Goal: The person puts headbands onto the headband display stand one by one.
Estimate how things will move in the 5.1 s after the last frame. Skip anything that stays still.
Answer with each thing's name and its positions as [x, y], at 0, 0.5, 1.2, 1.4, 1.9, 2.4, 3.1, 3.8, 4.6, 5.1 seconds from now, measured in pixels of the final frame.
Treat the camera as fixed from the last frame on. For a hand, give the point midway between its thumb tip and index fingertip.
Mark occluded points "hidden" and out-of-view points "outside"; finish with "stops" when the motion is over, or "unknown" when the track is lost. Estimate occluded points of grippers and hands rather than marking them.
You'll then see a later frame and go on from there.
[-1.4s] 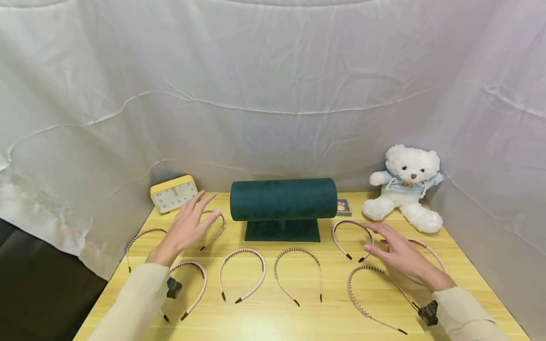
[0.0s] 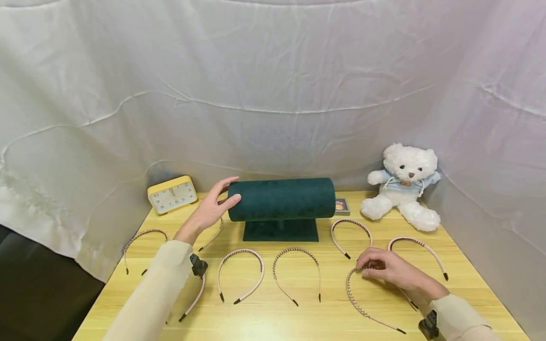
thin pink beaded headband: [357, 268] [356, 268] [355, 266] [355, 265] [355, 264] [353, 267] [357, 264] [361, 264] [368, 257] [371, 258]
right hand: [361, 270] [360, 270] [361, 269] [362, 267] [364, 265] [361, 272] [363, 266] [368, 265] [375, 257] [379, 261]

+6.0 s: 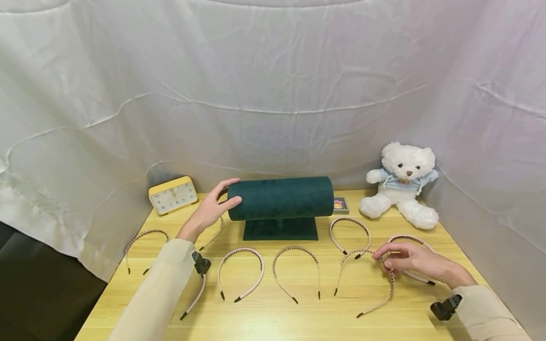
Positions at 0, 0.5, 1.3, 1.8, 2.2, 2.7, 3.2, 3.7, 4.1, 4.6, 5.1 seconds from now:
thin pink beaded headband: [374, 255] [378, 241] [375, 200] [361, 190] [352, 189] [343, 188] [337, 187] [333, 187] [333, 188] [331, 188] [325, 189]
right hand: [382, 259] [385, 249] [378, 205] [362, 192] [352, 189] [342, 188] [338, 183] [331, 183] [330, 184] [331, 184] [322, 185]

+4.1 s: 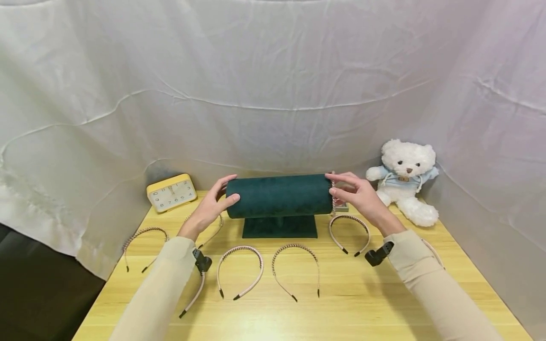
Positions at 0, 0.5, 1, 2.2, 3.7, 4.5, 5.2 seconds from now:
thin pink beaded headband: [334, 186] [331, 186] [325, 187] [315, 189] [298, 190] [287, 191] [286, 190]
right hand: [330, 182] [331, 181] [322, 183] [314, 186] [298, 188] [287, 185] [290, 180]

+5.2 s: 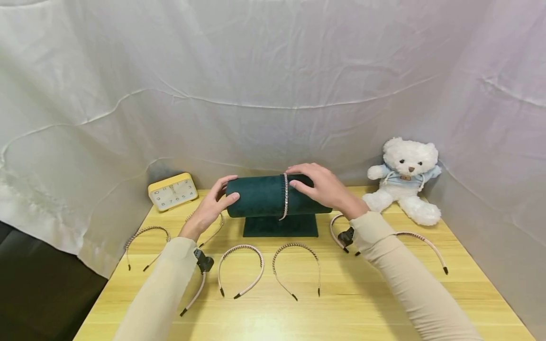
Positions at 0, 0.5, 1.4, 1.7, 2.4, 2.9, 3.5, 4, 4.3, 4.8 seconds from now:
wide pink toothed headband: [404, 233] [404, 233] [404, 233] [404, 233] [404, 233] [397, 234] [393, 236] [392, 238] [391, 238] [396, 237]
right hand: [290, 179] [326, 173] [405, 197] [415, 213] [414, 235] [412, 236] [408, 239] stops

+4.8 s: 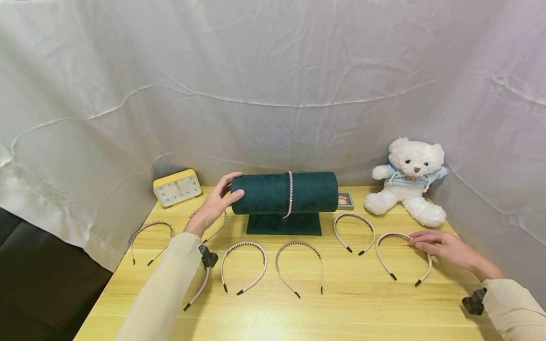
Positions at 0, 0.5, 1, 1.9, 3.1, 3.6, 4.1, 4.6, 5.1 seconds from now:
wide pink toothed headband: [408, 237] [410, 239] [415, 241] [423, 243] [432, 247] [438, 238] [434, 228] [418, 210] [392, 187]
right hand: [414, 243] [416, 242] [419, 246] [423, 244] [429, 247] [438, 238] [434, 226] [419, 208] [393, 188]

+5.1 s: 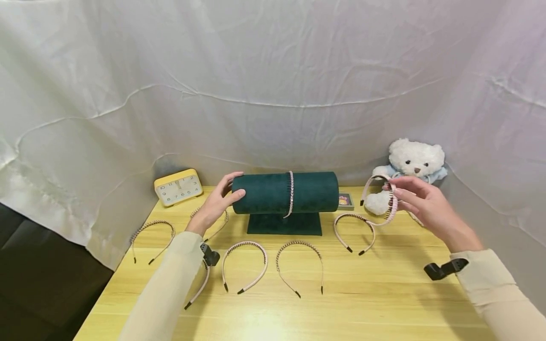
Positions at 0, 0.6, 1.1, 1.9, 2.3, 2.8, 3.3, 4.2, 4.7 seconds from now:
wide pink toothed headband: [392, 188] [361, 177] [343, 179] [335, 183] [328, 184] [317, 185] [316, 185] [302, 185] [299, 186]
right hand: [393, 189] [362, 176] [343, 173] [335, 178] [328, 178] [316, 180] [317, 182] [302, 182] [301, 181]

